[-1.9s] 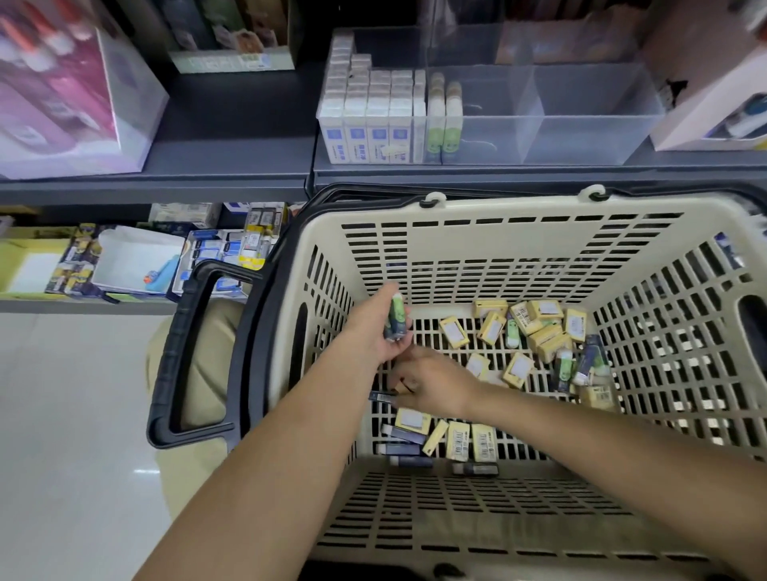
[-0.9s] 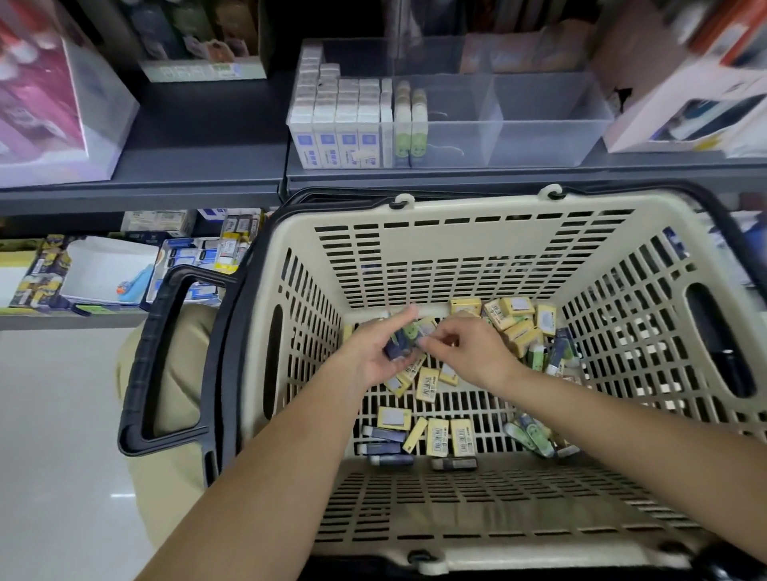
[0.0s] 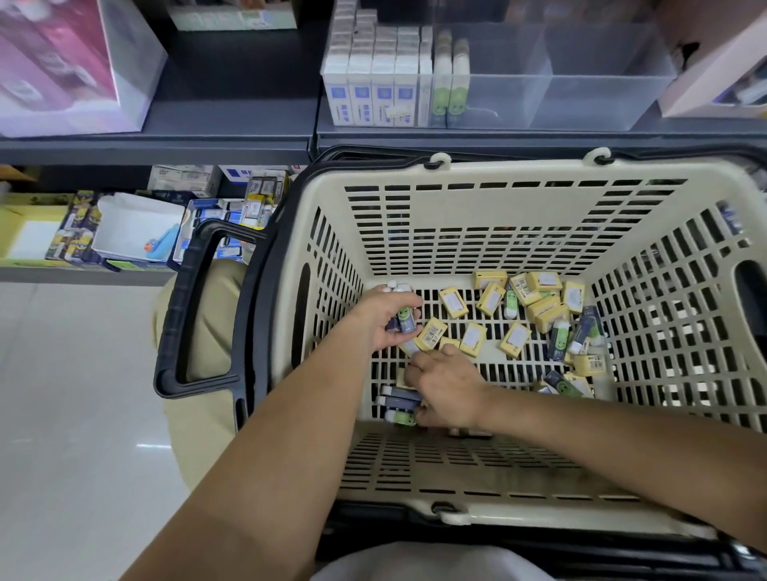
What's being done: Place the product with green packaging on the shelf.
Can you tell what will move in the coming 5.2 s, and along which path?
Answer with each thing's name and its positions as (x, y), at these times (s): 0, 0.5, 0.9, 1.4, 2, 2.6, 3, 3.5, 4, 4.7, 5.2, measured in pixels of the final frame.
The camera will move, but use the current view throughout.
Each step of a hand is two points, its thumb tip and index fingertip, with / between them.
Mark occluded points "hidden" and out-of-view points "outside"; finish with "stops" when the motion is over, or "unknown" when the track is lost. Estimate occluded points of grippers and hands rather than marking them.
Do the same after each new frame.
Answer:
bunch of green and navy erasers: (403, 314) (404, 314) (403, 314) (439, 293) (449, 239) (418, 101) (416, 98) (416, 97) (415, 94) (410, 85) (416, 94)
green and navy eraser: hidden hidden hidden hidden hidden outside (476, 4) (460, 49) hidden hidden hidden
green and navy eraser: hidden hidden hidden hidden hidden hidden hidden hidden hidden (494, 44) (476, 78)
left hand: (424, 307)/(412, 297) (424, 305)/(414, 294) (425, 305)/(414, 292) (458, 253)/(461, 270) (477, 219)/(466, 210) (448, 96)/(443, 62) (443, 92)/(436, 59) (442, 88)/(431, 62) (449, 75)/(437, 61) (437, 50)/(429, 48) (442, 92)/(431, 49)
right hand: (411, 414)/(408, 376) (411, 419)/(412, 384) (420, 396)/(431, 371) (442, 277)/(465, 273) (483, 229)/(485, 210) (503, 0)/outside outside (462, 35)/(467, 38) (470, 33)/(453, 42) (494, 41)/(502, 33) (493, 45)/(476, 54)

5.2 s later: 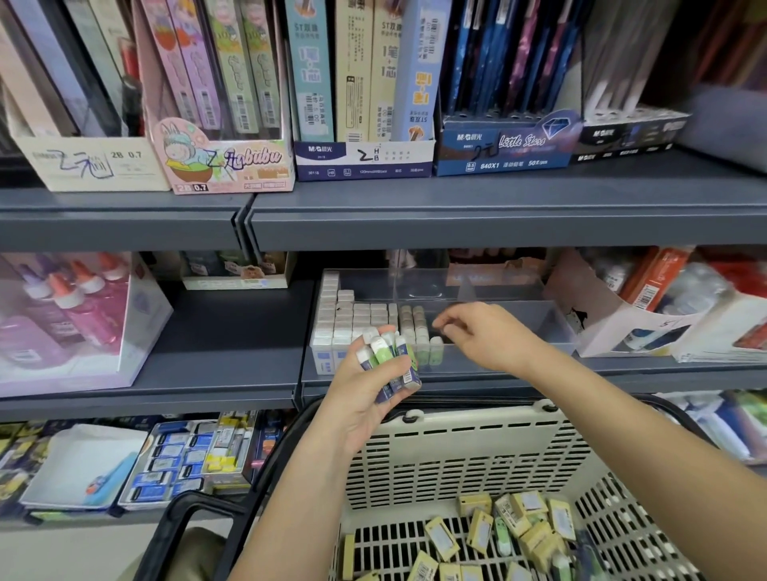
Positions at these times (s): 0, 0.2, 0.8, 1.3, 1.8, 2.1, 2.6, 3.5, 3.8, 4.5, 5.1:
bunch of green and navy erasers: (389, 363) (403, 364) (380, 358) (388, 357) (388, 366) (387, 366) (400, 367) (392, 352) (399, 348) hidden hidden
green and navy eraser: hidden hidden (454, 314) (436, 335) hidden hidden hidden hidden hidden hidden hidden
green and navy eraser: hidden hidden hidden hidden hidden hidden hidden hidden hidden (447, 290) (434, 315)
left hand: (411, 362)/(398, 331) (423, 368)/(414, 336) (404, 356)/(395, 348) (406, 356)/(400, 344) (411, 352)/(410, 349) (401, 351)/(400, 345) (414, 354)/(412, 357) (405, 348)/(402, 346) (410, 350)/(404, 337) (395, 341)/(407, 327) (405, 351)/(402, 329)
right hand: (444, 322)/(431, 324) (422, 335)/(406, 332) (456, 301)/(460, 299) (436, 326)/(431, 326) (447, 305)/(438, 306) (449, 306)/(436, 304) (438, 304)/(432, 309) (441, 307)/(431, 310) (440, 307)/(432, 308) (448, 279)/(443, 279) (437, 307)/(434, 309)

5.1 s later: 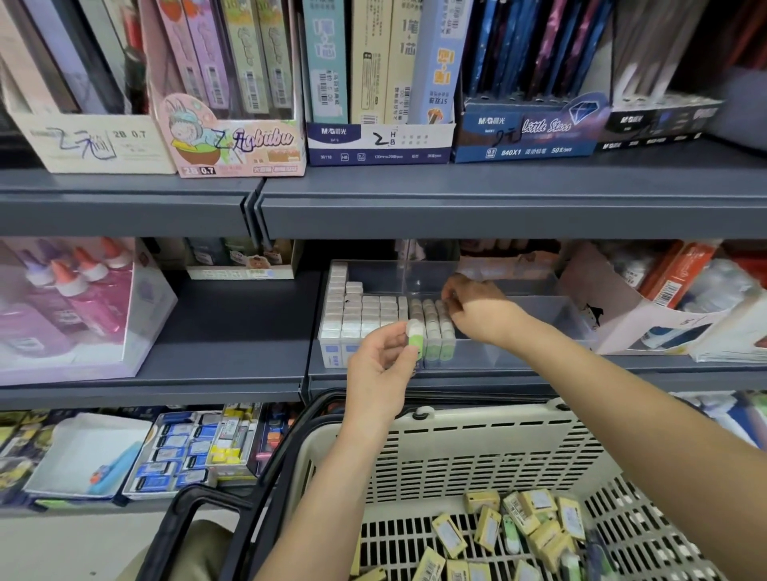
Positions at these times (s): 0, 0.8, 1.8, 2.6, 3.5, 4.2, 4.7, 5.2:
green and navy eraser: (415, 339) (481, 308) (459, 343) stops
left hand: (416, 345)/(414, 322) (371, 338)/(363, 317) (494, 463)/(501, 448) outside outside outside outside outside
right hand: (448, 301)/(445, 302) (489, 291)/(483, 295) (538, 447)/(531, 457) outside outside outside outside outside

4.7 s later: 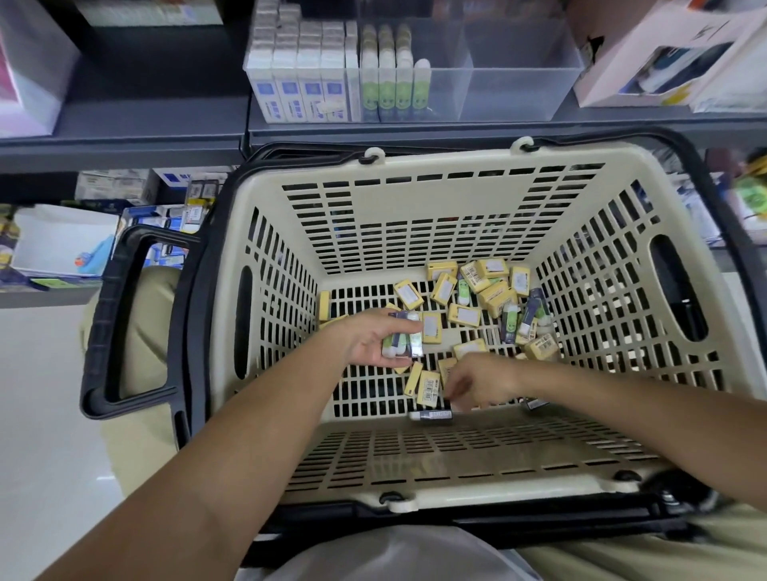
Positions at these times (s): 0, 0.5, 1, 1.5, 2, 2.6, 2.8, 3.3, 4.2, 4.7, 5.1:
bunch of green and navy erasers: (401, 339) (401, 343) (412, 315) (400, 310) (408, 306) (407, 304) (407, 306) (404, 304) (424, 296) (423, 302) (423, 307)
green and navy eraser: (431, 414) (442, 347) hidden hidden hidden hidden hidden hidden hidden hidden hidden
green and navy eraser: hidden hidden hidden hidden hidden hidden (478, 281) (482, 284) (448, 284) hidden hidden
left hand: (426, 332)/(418, 326) (430, 337)/(426, 329) (441, 307)/(430, 300) (425, 305)/(411, 296) (435, 299)/(422, 296) (434, 295)/(422, 291) (432, 297)/(420, 294) (430, 295)/(419, 292) (450, 288)/(445, 289) (450, 297)/(440, 293) (448, 298)/(440, 298)
right hand: (453, 408)/(447, 399) (455, 365)/(450, 359) (484, 299)/(484, 305) (454, 303)/(471, 313) (471, 297)/(480, 284) (493, 288)/(486, 272) (497, 280)/(484, 278) (469, 291)/(481, 282) (422, 307)/(442, 257) (513, 303)/(514, 288) (503, 335)/(496, 310)

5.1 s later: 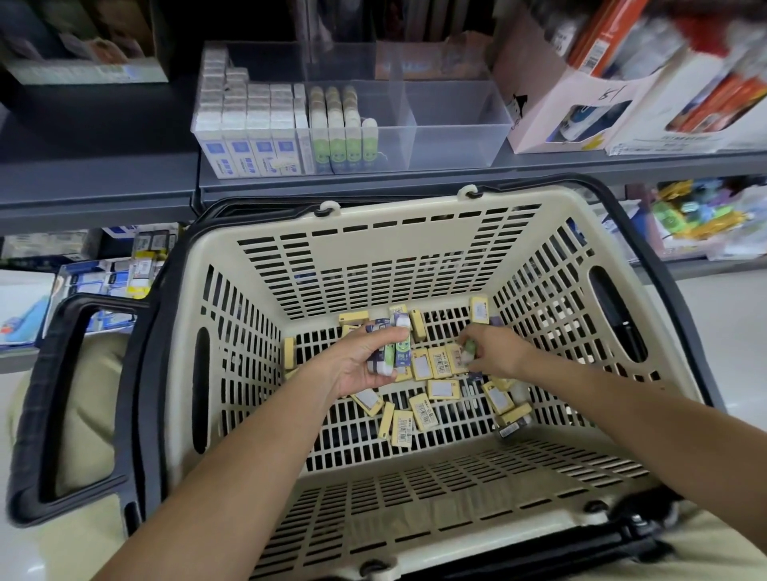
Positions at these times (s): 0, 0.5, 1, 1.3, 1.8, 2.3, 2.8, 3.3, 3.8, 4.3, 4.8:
bunch of green and navy erasers: (389, 347) (390, 345) (384, 344) (384, 346) (381, 349) (381, 346) (378, 295) (340, 190) (318, 170) stops
green and navy eraser: (469, 351) (411, 335) hidden hidden hidden hidden hidden hidden hidden hidden hidden
green and navy eraser: hidden hidden hidden (483, 337) (472, 338) (465, 337) (452, 259) (445, 69) (425, 73) (405, 77) (382, 70)
green and navy eraser: hidden hidden (467, 365) (467, 365) (467, 365) (461, 369) (420, 283) (401, 92) (368, 109) hidden hidden
left hand: (413, 338)/(406, 336) (410, 333)/(406, 334) (407, 335)/(394, 327) (406, 336)/(396, 328) (405, 336)/(396, 327) (405, 336)/(396, 326) (403, 286)/(395, 266) (367, 178)/(354, 150) (341, 154)/(328, 127) stops
right hand: (469, 365)/(460, 341) (407, 333)/(408, 330) (495, 330)/(485, 323) (486, 340)/(477, 328) (473, 362)/(464, 336) (457, 358)/(457, 344) (422, 274)/(426, 260) (413, 74)/(428, 83) (355, 105)/(378, 124) (385, 98)/(405, 77) (380, 85)/(386, 67)

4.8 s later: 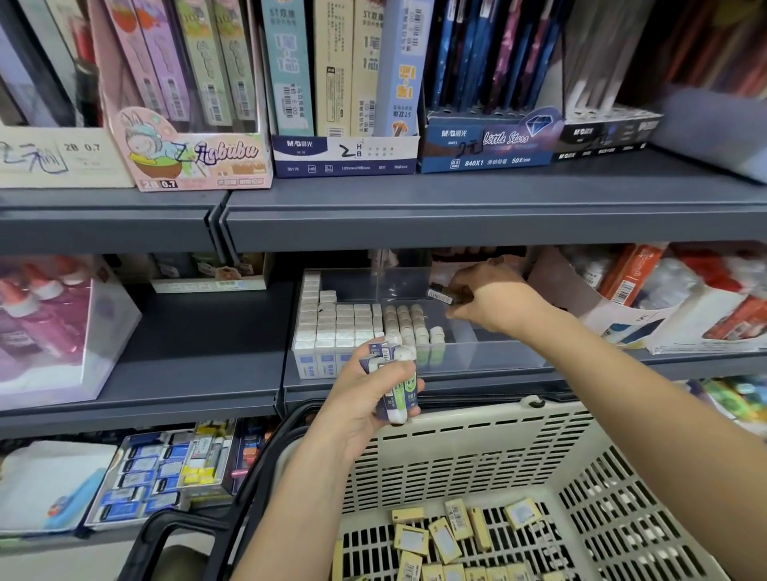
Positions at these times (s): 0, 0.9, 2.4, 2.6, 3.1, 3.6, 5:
bunch of green and navy erasers: (394, 381) (392, 381) (380, 372) (384, 376) (389, 377) stops
green and navy eraser: (445, 295) (431, 324) hidden hidden hidden hidden hidden
green and navy eraser: hidden hidden (421, 356) (439, 329) (434, 322) hidden hidden
left hand: (415, 368)/(401, 344) (414, 368)/(401, 344) (400, 354)/(397, 339) (404, 357)/(402, 341) (408, 359)/(403, 345) (413, 359)/(410, 348) (414, 358)/(411, 349)
right hand: (444, 307)/(447, 291) (419, 317)/(446, 328) (433, 342)/(424, 328) (450, 312)/(445, 301) (437, 309)/(426, 313) (407, 351)/(396, 331) (429, 304)/(419, 307)

